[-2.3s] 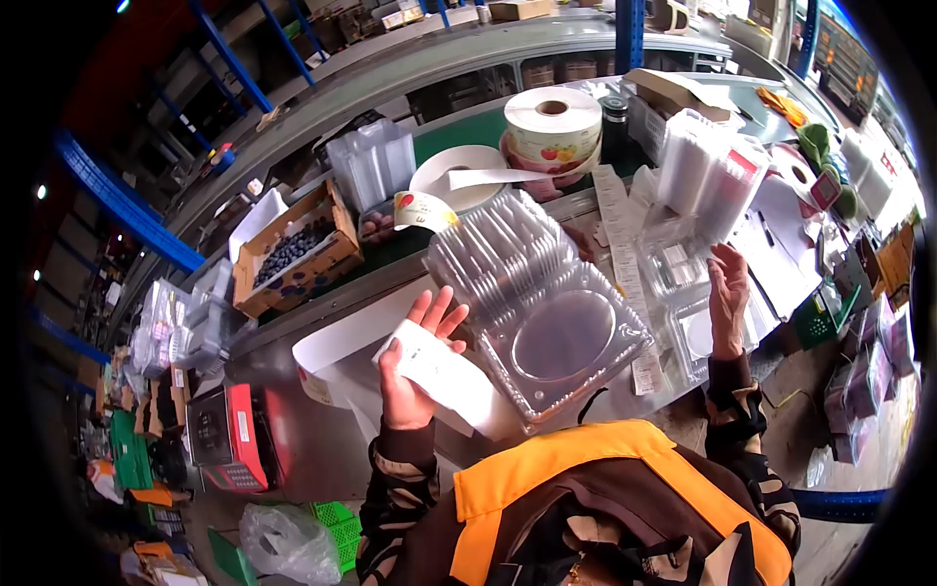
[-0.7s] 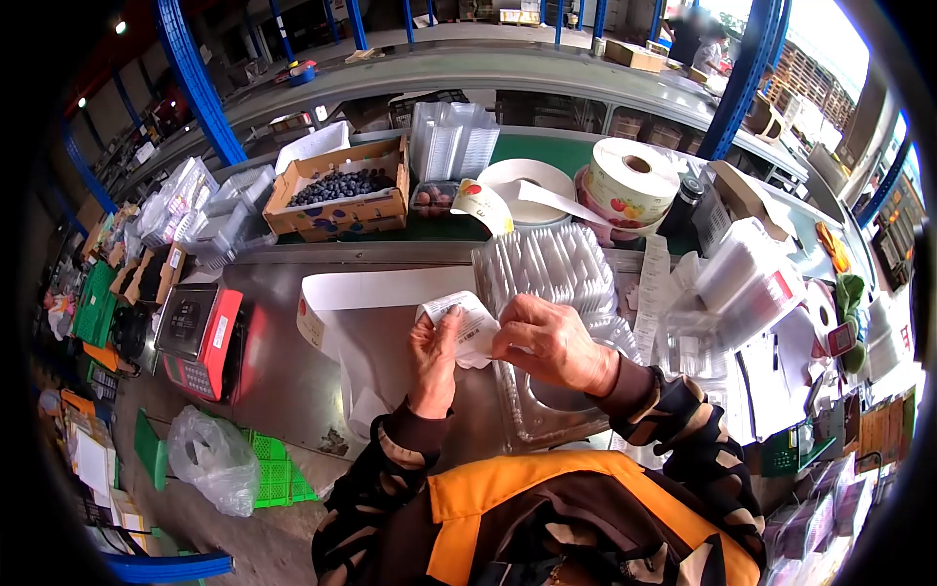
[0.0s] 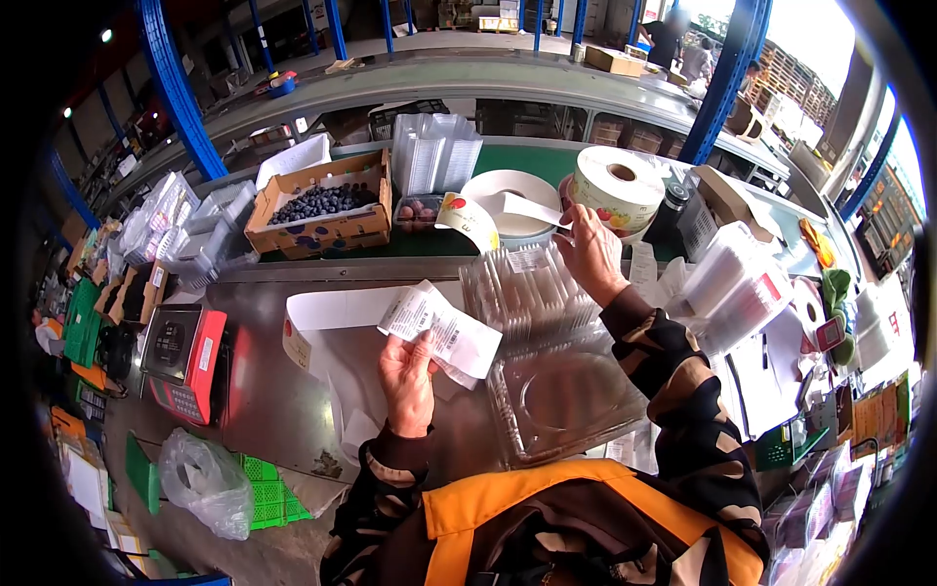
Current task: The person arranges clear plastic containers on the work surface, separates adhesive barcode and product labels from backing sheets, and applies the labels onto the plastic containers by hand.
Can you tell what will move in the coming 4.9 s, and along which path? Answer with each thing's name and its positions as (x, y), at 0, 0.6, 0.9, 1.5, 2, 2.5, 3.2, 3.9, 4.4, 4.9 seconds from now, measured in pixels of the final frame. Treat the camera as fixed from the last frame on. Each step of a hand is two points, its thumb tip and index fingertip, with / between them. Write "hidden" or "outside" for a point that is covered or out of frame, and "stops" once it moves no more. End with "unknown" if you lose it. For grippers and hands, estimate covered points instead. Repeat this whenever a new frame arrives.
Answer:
white barcode label strip: (439, 331) (440, 341) (453, 360) (446, 365) (421, 351) (290, 412) (244, 439) (246, 413) (280, 310) (349, 359)
tomato label backing strip: (334, 314) (334, 314) (334, 314) (334, 314) (334, 314) (334, 314) (334, 314) (294, 339) (331, 320) (376, 340)
tricolor tomato product label: hidden hidden hidden hidden hidden hidden hidden (282, 358) (337, 335) (400, 343)
small white barcode label: (548, 249) (528, 261) stops
small white barcode label: hidden hidden hidden (458, 346) (498, 337) (543, 270) hidden hidden hidden (537, 283)
left hand: (428, 335)/(425, 315) (406, 336)/(427, 329) (417, 351)/(436, 349) (431, 341)/(436, 331) (385, 349)/(390, 324) (228, 417)/(217, 384) (227, 405)/(225, 406) (253, 391)/(255, 396) (317, 328)/(304, 320) (382, 375)/(372, 366)
right hand: (547, 243)/(561, 227) (465, 320)/(472, 324) (472, 293)/(476, 305) (475, 367)/(467, 338) (524, 328)/(525, 315) (552, 270)/(570, 254) (477, 331)/(479, 319) (286, 365)/(285, 359) (367, 390)/(370, 367) (409, 412)/(402, 402)

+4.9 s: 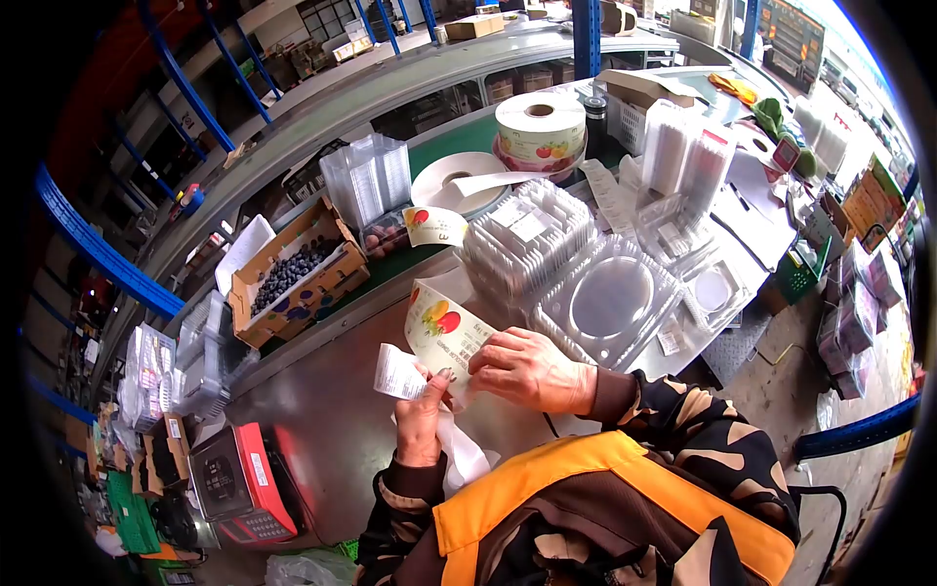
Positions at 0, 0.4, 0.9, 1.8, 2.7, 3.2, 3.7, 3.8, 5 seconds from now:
white barcode label strip: (406, 378) (348, 415) (493, 340) (482, 359) (444, 341) (506, 367) (519, 339) (512, 331) (497, 312)
tomato label backing strip: (439, 322) (335, 380) stops
tricolor tomato product label: (447, 334) (595, 274) (606, 300) (614, 294) (618, 295) (608, 253) (733, 239) (732, 268) hidden
clear plastic clamshell container: (568, 267) (568, 267) (568, 267) (568, 267) (568, 267) (585, 262) (696, 216) (701, 244) (695, 216)
small white barcode label: (511, 214) (511, 214) (511, 214) (511, 214) (511, 214) (511, 214) (653, 160) (671, 196) hidden
small white barcode label: (527, 227) (527, 227) (527, 227) (527, 227) (527, 227) (527, 227) (662, 174) (680, 210) hidden
left hand: (444, 374)/(430, 373) (351, 411)/(349, 412) (552, 345)/(550, 337) (533, 362)/(524, 364) (484, 378)/(480, 355) (555, 359)/(553, 356) (558, 343)/(551, 321) (550, 337)/(536, 308) (493, 318)/(494, 304)
right hand: (491, 388)/(480, 382) (636, 232)/(635, 228) (631, 259)/(632, 250) (643, 340)/(624, 331) (633, 341)/(619, 338) (610, 311)/(584, 288) (764, 235)/(765, 227) (762, 263)/(764, 258) (549, 319)/(545, 307)

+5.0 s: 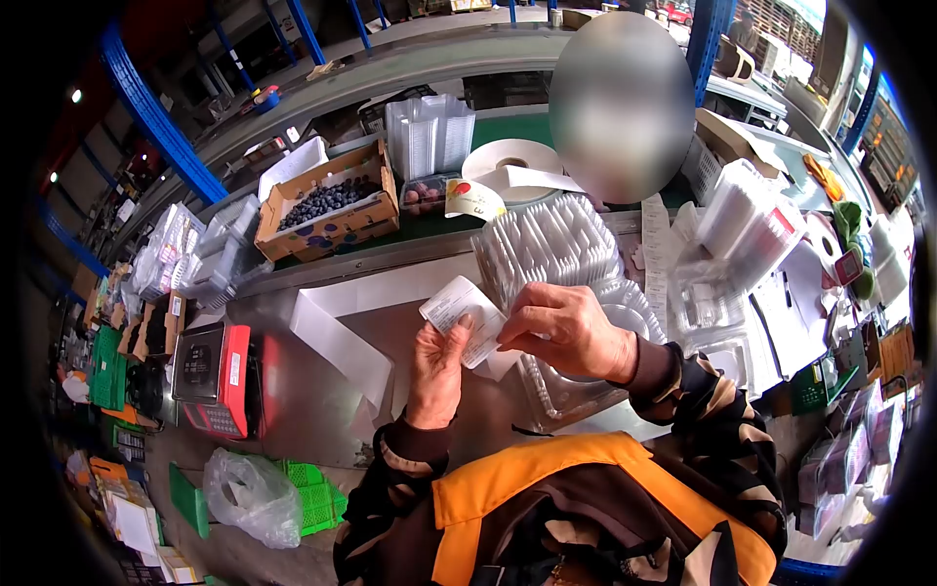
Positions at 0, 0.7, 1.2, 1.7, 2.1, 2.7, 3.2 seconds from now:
white barcode label strip: (466, 319) (448, 311) (444, 316) (449, 314) (460, 316) (434, 316) (323, 371)
small white barcode label: (490, 334) (556, 231) (546, 239) (546, 239) (546, 239) (546, 239) hidden
small white barcode label: hidden hidden hidden hidden (455, 304) (482, 323) (541, 217)
left hand: (461, 323)/(472, 309) (432, 313)/(431, 295) (438, 328)/(436, 300) (406, 333)/(415, 314) (449, 313)/(452, 296) (407, 316)/(410, 294) (261, 384)/(242, 334)
right hand: (513, 346)/(510, 335) (556, 231)/(563, 201) (452, 294)/(451, 304) (467, 241)/(464, 261) (465, 282)/(471, 266) (499, 296)/(497, 288) (540, 219)/(556, 200)

